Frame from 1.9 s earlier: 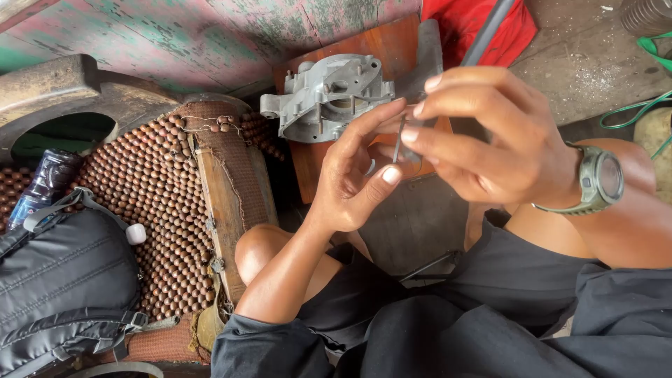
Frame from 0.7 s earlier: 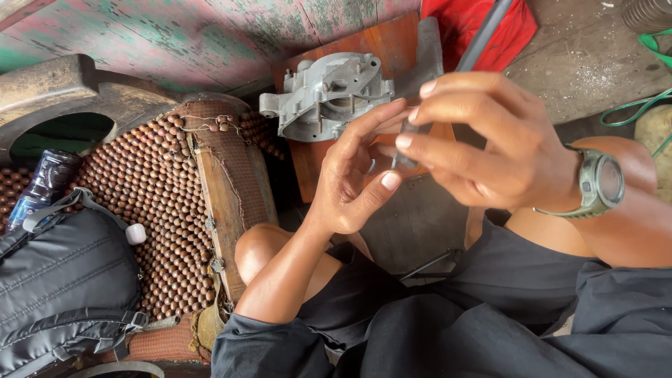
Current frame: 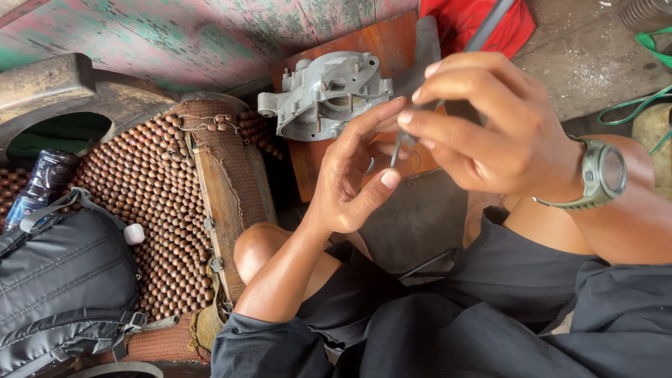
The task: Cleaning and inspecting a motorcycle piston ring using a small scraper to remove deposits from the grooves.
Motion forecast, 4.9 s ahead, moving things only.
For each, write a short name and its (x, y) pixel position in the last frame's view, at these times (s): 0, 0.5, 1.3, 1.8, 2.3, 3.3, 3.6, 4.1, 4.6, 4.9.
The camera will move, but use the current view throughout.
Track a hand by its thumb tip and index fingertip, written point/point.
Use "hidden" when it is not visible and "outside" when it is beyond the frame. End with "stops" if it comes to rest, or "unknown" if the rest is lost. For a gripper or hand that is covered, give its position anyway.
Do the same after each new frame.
long gray metal scraper: (462, 63) (454, 64) (458, 59) (437, 75) (435, 67) (430, 88) (434, 84) (438, 77) (437, 78) (442, 74)
left hand: (395, 171)/(397, 104) (399, 167)/(399, 98) (396, 157)/(398, 91) (391, 163)/(403, 111) (393, 164)/(398, 109) (392, 166)/(402, 111) (395, 167)/(399, 108) (390, 165)/(399, 111) (378, 156)/(410, 172) (375, 158)/(402, 108)
right hand: (429, 127)/(408, 118) (419, 134)/(397, 127) (435, 123)/(415, 107) (411, 136)/(396, 125) (410, 125)/(396, 110) (409, 144)/(393, 135) (409, 144)/(392, 133) (411, 133)/(395, 120) stops

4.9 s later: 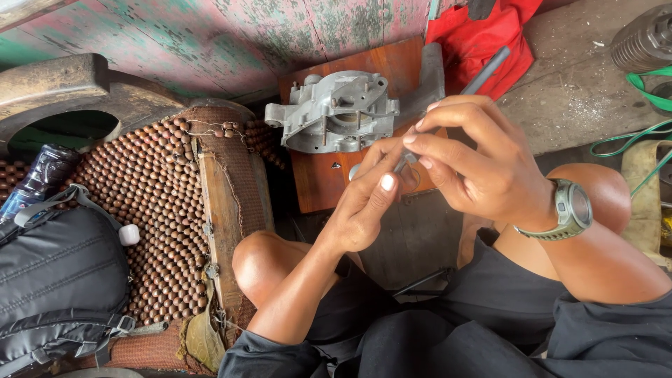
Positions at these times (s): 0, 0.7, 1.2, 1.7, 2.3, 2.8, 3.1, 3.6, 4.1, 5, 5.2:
thin metal piston ring: (399, 163) (405, 168) (405, 166) (407, 170) (407, 171) (407, 173) stops
long gray metal scraper: (458, 103) (454, 110) (456, 106) (455, 110) (456, 111) (455, 116) (455, 116) (458, 110) (460, 109) (458, 109) (456, 118)
left hand: (389, 177)/(415, 131) (401, 184)/(415, 135) (401, 184)/(416, 138) (406, 189)/(417, 140) (407, 189)/(418, 139) (408, 191)/(417, 139) (409, 192)/(418, 140) stops
right hand: (426, 152)/(411, 141) (427, 162)/(414, 150) (428, 154)/(413, 144) (428, 166)/(412, 152) (427, 170)/(411, 155) (430, 177)/(410, 160) (429, 179)/(414, 163) (429, 171)/(412, 154) (429, 166)/(416, 152) (434, 167)/(415, 153) (428, 180)/(413, 166)

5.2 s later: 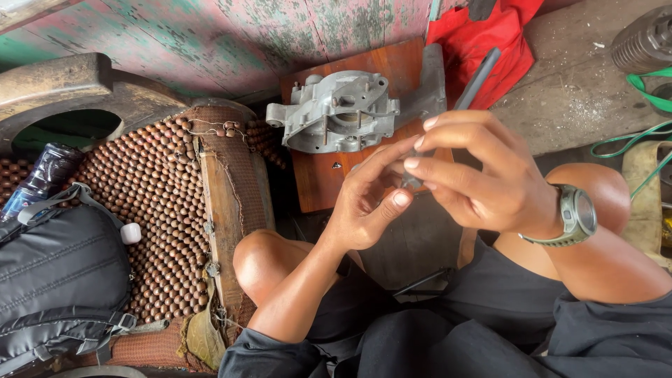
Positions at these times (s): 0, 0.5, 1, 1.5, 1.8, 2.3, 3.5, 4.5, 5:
right hand: (427, 177)/(412, 164) (430, 174)/(414, 158) (429, 166)/(416, 151) (432, 183)/(411, 165) (432, 178)/(413, 163) (431, 182)/(411, 168) (430, 182)/(410, 168) (431, 165)/(416, 154) (436, 172)/(417, 155)

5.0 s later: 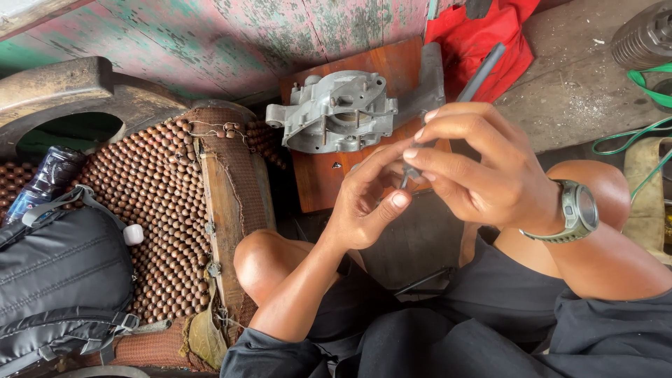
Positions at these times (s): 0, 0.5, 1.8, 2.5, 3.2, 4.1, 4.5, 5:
long gray metal scraper: (456, 107) (454, 110) (449, 119) (453, 112) (452, 119) (456, 108) stops
right hand: (431, 169)/(412, 153) (428, 173)/(412, 159) (426, 181)/(404, 170) (427, 176)/(409, 161) (427, 182)/(405, 172) (429, 161)/(413, 151) (427, 173)/(413, 159) (428, 161)/(413, 148)

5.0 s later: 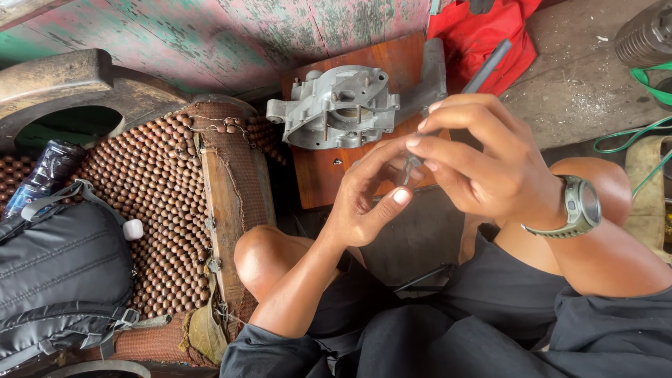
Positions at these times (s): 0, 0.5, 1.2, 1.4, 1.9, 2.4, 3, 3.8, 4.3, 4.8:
long gray metal scraper: (459, 101) (456, 111) (455, 110) (457, 110) (459, 102) (455, 114) (458, 111) (456, 107) (452, 113) (457, 104)
right hand: (431, 156)/(416, 143) (429, 173)/(411, 162) (430, 170)/(411, 155) (428, 176)/(409, 160) (431, 154)/(416, 144) (430, 178)/(410, 165) (429, 172)/(413, 159) (430, 163)/(415, 152) (431, 175)/(410, 162) (429, 160)/(413, 148)

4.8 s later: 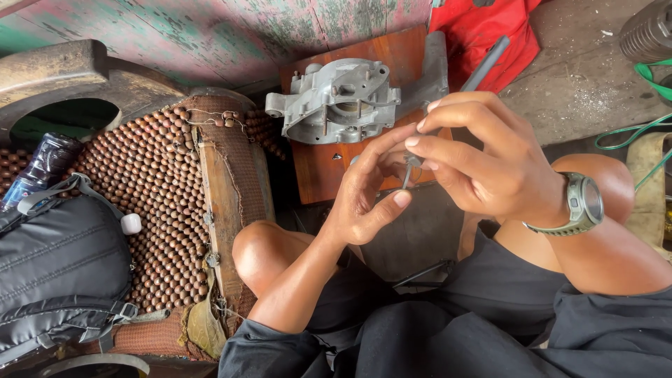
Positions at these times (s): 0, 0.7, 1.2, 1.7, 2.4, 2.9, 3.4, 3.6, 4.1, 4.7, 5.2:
right hand: (430, 156)/(414, 143) (432, 140)/(417, 138) (428, 160)/(409, 159) (433, 142)/(416, 134) (429, 149)/(413, 141) (433, 155)/(413, 143) (429, 165)/(414, 148) (432, 152)/(414, 135) stops

